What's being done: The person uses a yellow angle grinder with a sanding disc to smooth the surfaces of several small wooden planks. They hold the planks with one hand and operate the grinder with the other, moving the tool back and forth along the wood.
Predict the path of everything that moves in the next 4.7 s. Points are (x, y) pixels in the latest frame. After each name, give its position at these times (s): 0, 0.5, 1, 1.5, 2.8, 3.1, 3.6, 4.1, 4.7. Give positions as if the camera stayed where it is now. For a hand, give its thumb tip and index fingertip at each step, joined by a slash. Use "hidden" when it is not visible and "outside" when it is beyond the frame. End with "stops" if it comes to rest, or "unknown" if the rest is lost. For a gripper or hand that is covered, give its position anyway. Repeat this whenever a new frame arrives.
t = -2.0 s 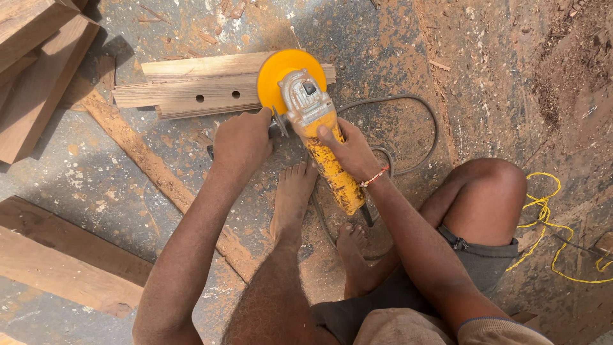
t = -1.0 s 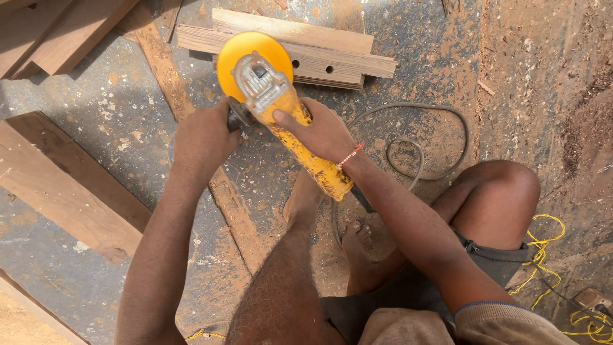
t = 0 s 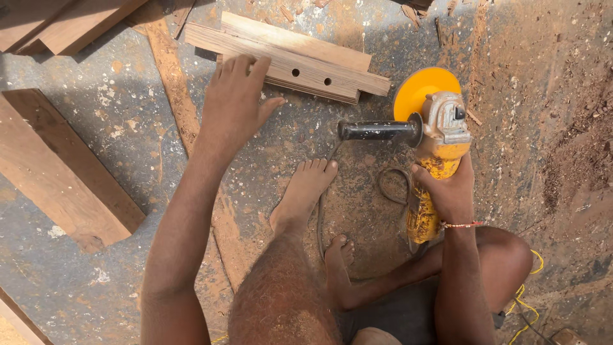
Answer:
yellow angle grinder: (443, 149) (446, 145) (402, 95) (393, 98) (234, 91) (223, 91) (322, 94) (392, 94) (260, 97)
wooden piece with tenon ends and drilled holes: (289, 60) (309, 107) (308, 101) (298, 99) stops
left hand: (283, 104)/(265, 58) (295, 135)/(295, 97) (311, 107)/(297, 79) (303, 109)/(294, 88) (166, 149)/(158, 140) (162, 156)/(156, 148) (244, 142)/(235, 132) (311, 138)/(296, 120) (201, 163)/(186, 157)
right hand: (415, 167)/(438, 143) (415, 163)/(438, 139) (382, 119)/(404, 92) (374, 122)/(397, 92) (238, 125)/(246, 72) (231, 128)/(231, 71) (316, 124)/(333, 74) (378, 123)/(397, 84) (263, 132)/(266, 81)

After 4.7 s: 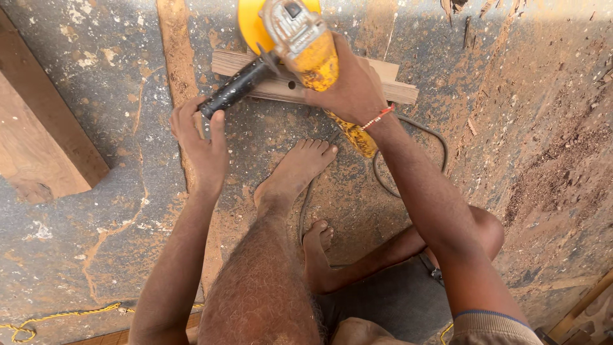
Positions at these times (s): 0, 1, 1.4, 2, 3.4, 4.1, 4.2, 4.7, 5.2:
yellow angle grinder: (312, 53) (527, 114) (562, 110) (456, 110) (315, 70) (329, 67) (335, 69) (370, 80) (423, 105)
wooden piece with tenon ends and drilled holes: (311, 80) (327, 83) (334, 52) (340, 24) stops
left hand: (220, 113)/(202, 101) (356, 118)/(360, 72) (365, 59)/(363, 20) (344, 129)/(329, 91) (240, 117)/(229, 102) (247, 111)/(237, 96) (254, 111)/(243, 96) (286, 115)/(274, 98) (339, 127)/(328, 105)
right hand: (307, 93)/(325, 36) (495, 134)/(526, 109) (518, 132)/(551, 107) (433, 137)/(464, 95) (310, 113)/(330, 49) (318, 112)/(342, 51) (323, 113)/(351, 53) (354, 120)/(383, 65) (399, 138)/(428, 92)

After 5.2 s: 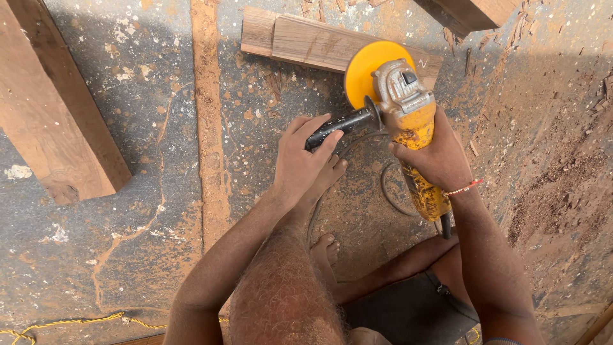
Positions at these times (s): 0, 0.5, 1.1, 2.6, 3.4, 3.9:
yellow angle grinder: (413, 118) (356, 96) (412, 114) (378, 102) (432, 121) (212, 55)
left hand: (338, 138)/(328, 118) (281, 126)/(269, 111) (343, 132)/(332, 120) (302, 128)/(294, 120) (367, 120)/(355, 109) (128, 108)/(112, 100)
right hand: (393, 148)/(418, 108) (341, 130)/(366, 80) (392, 144)/(418, 104) (363, 135)/(395, 77) (406, 142)/(441, 102) (216, 103)/(232, 24)

